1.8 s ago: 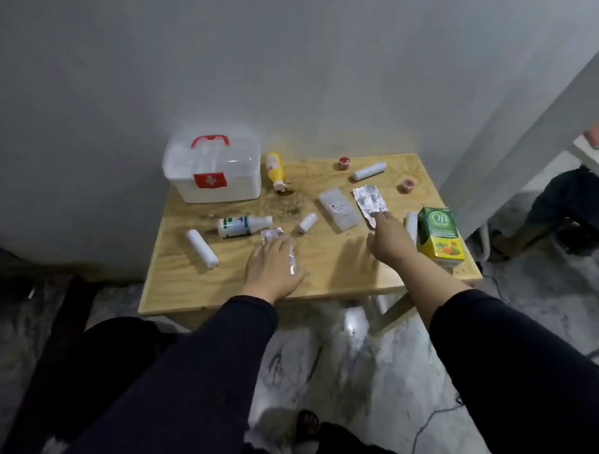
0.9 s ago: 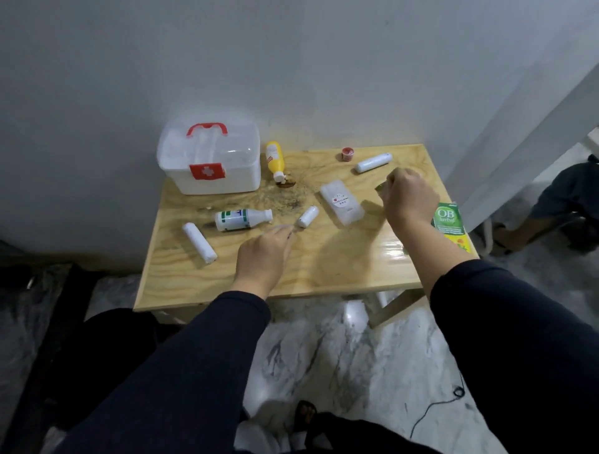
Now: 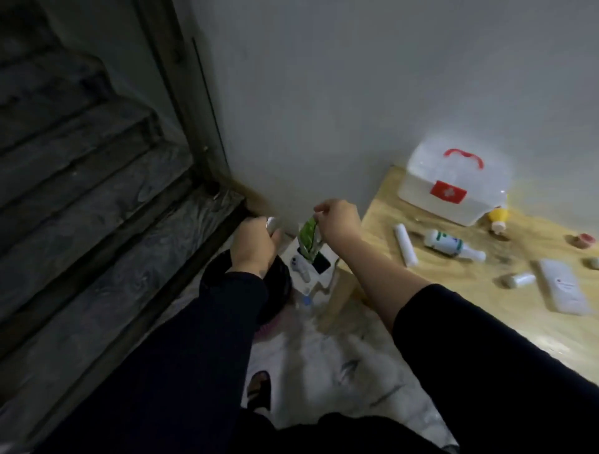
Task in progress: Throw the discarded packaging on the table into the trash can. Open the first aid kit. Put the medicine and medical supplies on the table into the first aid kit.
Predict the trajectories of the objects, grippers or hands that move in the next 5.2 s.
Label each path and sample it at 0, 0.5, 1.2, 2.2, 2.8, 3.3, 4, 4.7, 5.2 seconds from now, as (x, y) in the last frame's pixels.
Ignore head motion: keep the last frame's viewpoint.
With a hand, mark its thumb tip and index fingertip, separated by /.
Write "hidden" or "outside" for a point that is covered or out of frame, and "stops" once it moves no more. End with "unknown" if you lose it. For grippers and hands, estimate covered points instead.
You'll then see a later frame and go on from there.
silver and green foil wrapper: (309, 238) (240, 268) hidden hidden hidden hidden hidden hidden hidden
white and blue foil sachet: (271, 225) (229, 268) hidden hidden hidden hidden hidden hidden hidden
white first aid kit with clear lid: (454, 182) (454, 182) (454, 182) (451, 183) (454, 179) (458, 170) (467, 169) (454, 172) (454, 172)
left hand: (278, 228)/(268, 232) (224, 264)/(216, 260) (317, 198)/(317, 184) (427, 174)/(455, 148) (448, 159)/(467, 132) (470, 116)/(479, 102) (498, 111)/(518, 87) outside outside
right hand: (322, 212)/(317, 210) (253, 258)/(264, 249) (343, 199)/(346, 191) (451, 204)/(466, 174) (476, 179)/(481, 160) (476, 190)/(507, 183) (498, 192)/(528, 181) outside outside

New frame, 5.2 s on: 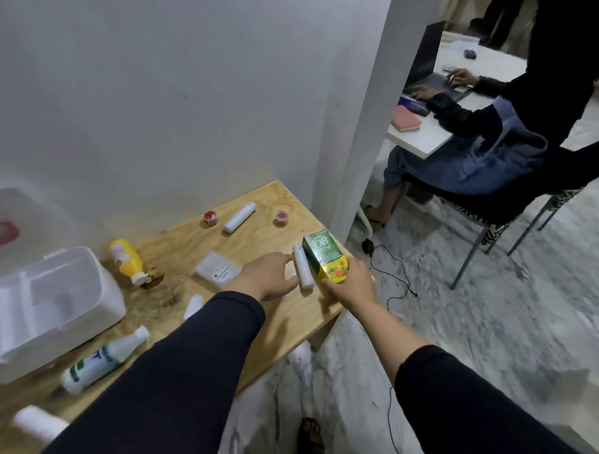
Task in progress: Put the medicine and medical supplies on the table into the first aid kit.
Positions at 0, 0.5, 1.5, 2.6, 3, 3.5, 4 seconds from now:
green and yellow medicine box: (326, 256) (304, 212) (35, 291) (33, 313) stops
clear flat plastic pack: (218, 271) (218, 271) (218, 271) (218, 271) (217, 271) (215, 273) (93, 253)
left hand: (297, 274)/(294, 252) (272, 247)/(266, 224) (10, 341)/outside (16, 338)/outside (55, 322)/(8, 285) (57, 324)/(11, 286) (41, 330)/outside
right hand: (323, 281)/(343, 261) (317, 233)/(328, 198) (38, 298)/(53, 251) (53, 287)/(48, 265) (173, 271)/(177, 253) (215, 288)/(236, 269) (112, 270)/(118, 230)

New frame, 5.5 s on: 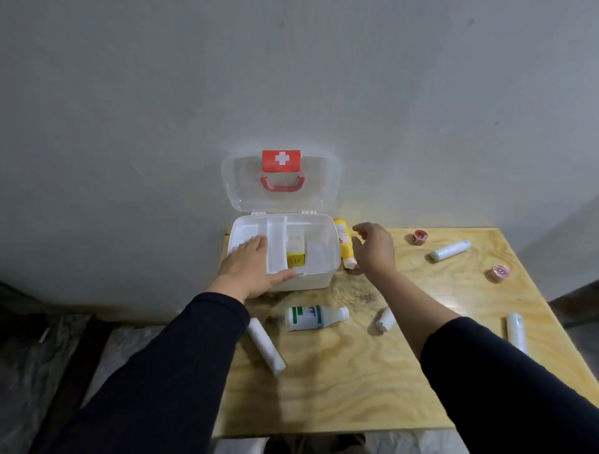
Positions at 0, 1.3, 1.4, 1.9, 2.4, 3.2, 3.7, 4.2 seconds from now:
yellow bottle with white cap: (344, 242) (334, 204) (323, 217) (317, 241) stops
white bottle with green label: (314, 316) (314, 316) (314, 316) (314, 316) (314, 316) (357, 305) (340, 232) (320, 231)
right hand: (357, 239)/(356, 229) (346, 189)/(351, 172) (333, 200)/(336, 183) (324, 224)/(323, 213) (338, 304)/(339, 287) (362, 287)/(358, 270) (350, 212)/(354, 194) (322, 209)/(325, 191)

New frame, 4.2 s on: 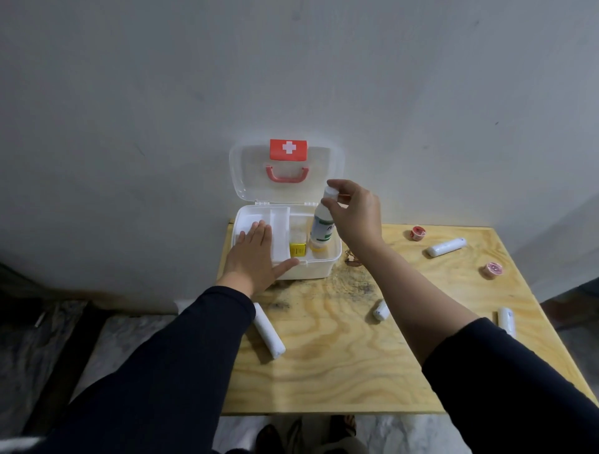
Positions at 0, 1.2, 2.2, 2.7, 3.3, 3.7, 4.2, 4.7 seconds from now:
white bottle with green label: (324, 220) (325, 237) stops
white bandage roll: (506, 322) hidden (465, 258) (462, 243) (353, 193) (297, 220) (299, 243) (296, 248)
white bandage roll: (446, 247) (446, 247) (439, 248) (448, 225) (334, 196) (289, 218) (297, 242) (308, 241)
left hand: (295, 259)/(266, 221) (396, 247)/(394, 228) (422, 254)/(411, 242) (422, 248)/(411, 237) (299, 235)/(292, 204) (270, 260)/(250, 227) (270, 259)/(253, 227) (286, 248)/(276, 222)
right hand: (328, 198)/(331, 181) (472, 280)/(469, 268) (451, 233)/(467, 238) (444, 226)/(454, 214) (327, 193)/(348, 155) (287, 231)/(296, 200) (295, 251)/(296, 225) (335, 247)/(332, 229)

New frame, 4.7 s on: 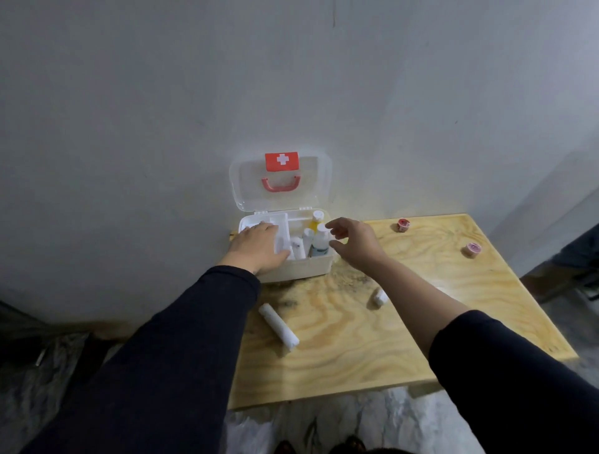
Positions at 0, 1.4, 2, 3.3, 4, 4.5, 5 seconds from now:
white bandage roll: (279, 326) (272, 316) (274, 248) (280, 241) stops
short white bandage roll: (381, 297) (283, 301) (286, 255) hidden (261, 249) stops
left hand: (289, 248)/(277, 226) (241, 324)/(236, 305) (251, 264)/(239, 238) (271, 231)/(269, 215) (420, 248)/(404, 242) (426, 247)/(410, 242) (409, 240)/(393, 236)
right hand: (333, 242)/(328, 226) (265, 312)/(281, 316) (269, 247)/(280, 252) (294, 228)/(286, 219) (449, 256)/(449, 245) (468, 248)/(458, 244) (407, 217)/(400, 213)

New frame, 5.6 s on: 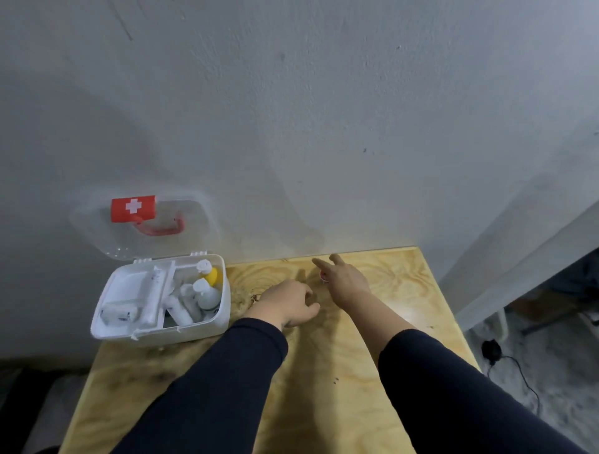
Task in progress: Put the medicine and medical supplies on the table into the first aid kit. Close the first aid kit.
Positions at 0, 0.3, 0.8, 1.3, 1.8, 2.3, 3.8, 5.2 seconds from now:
white first aid kit with clear lid: (157, 274) (157, 274) (157, 274) (157, 274) (157, 274) (157, 274) (148, 278) (160, 290)
red tape roll: hidden hidden (241, 227) (128, 273) (119, 269) (109, 277) (114, 282) hidden
red tape roll: (324, 276) (297, 264) (230, 235) (97, 283) (59, 294) outside outside hidden
left hand: (320, 302)/(310, 291) (311, 305)/(304, 292) (226, 247)/(230, 238) (119, 294)/(111, 268) (117, 301)/(108, 272) (118, 306)/(109, 278) (69, 219)/(87, 217) (148, 308)/(115, 261)
right hand: (331, 275)/(318, 258) (327, 281)/(317, 280) (235, 235)/(239, 218) (132, 274)/(137, 264) (123, 277)/(127, 257) (103, 288)/(109, 272) (146, 217)/(147, 189) (163, 311)/(174, 265)

